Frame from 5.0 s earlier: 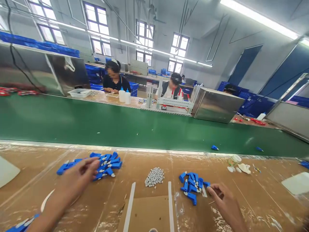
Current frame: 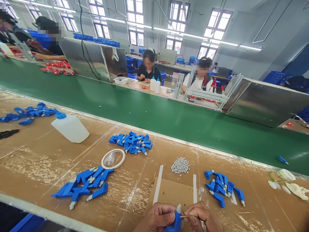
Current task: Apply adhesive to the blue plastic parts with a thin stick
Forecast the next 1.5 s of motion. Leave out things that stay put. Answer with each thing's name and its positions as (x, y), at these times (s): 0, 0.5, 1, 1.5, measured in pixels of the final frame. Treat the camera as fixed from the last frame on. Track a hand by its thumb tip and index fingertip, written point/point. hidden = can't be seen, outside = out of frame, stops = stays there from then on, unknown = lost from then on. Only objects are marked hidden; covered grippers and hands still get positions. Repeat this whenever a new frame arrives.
blue plastic part with white tip: (176, 221) (174, 222) (165, 213) (164, 208)
left hand: (175, 214)/(178, 223) (174, 214)/(178, 221) (165, 204)/(171, 207) (163, 201)/(168, 204)

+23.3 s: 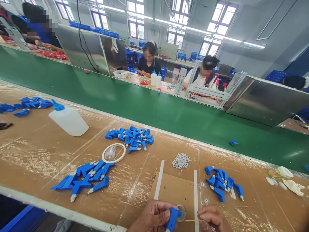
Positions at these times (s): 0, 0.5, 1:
blue plastic part with white tip: (172, 219) (162, 208) (162, 199)
left hand: (171, 213)/(178, 212) (160, 203)/(169, 204) (159, 195)/(167, 197)

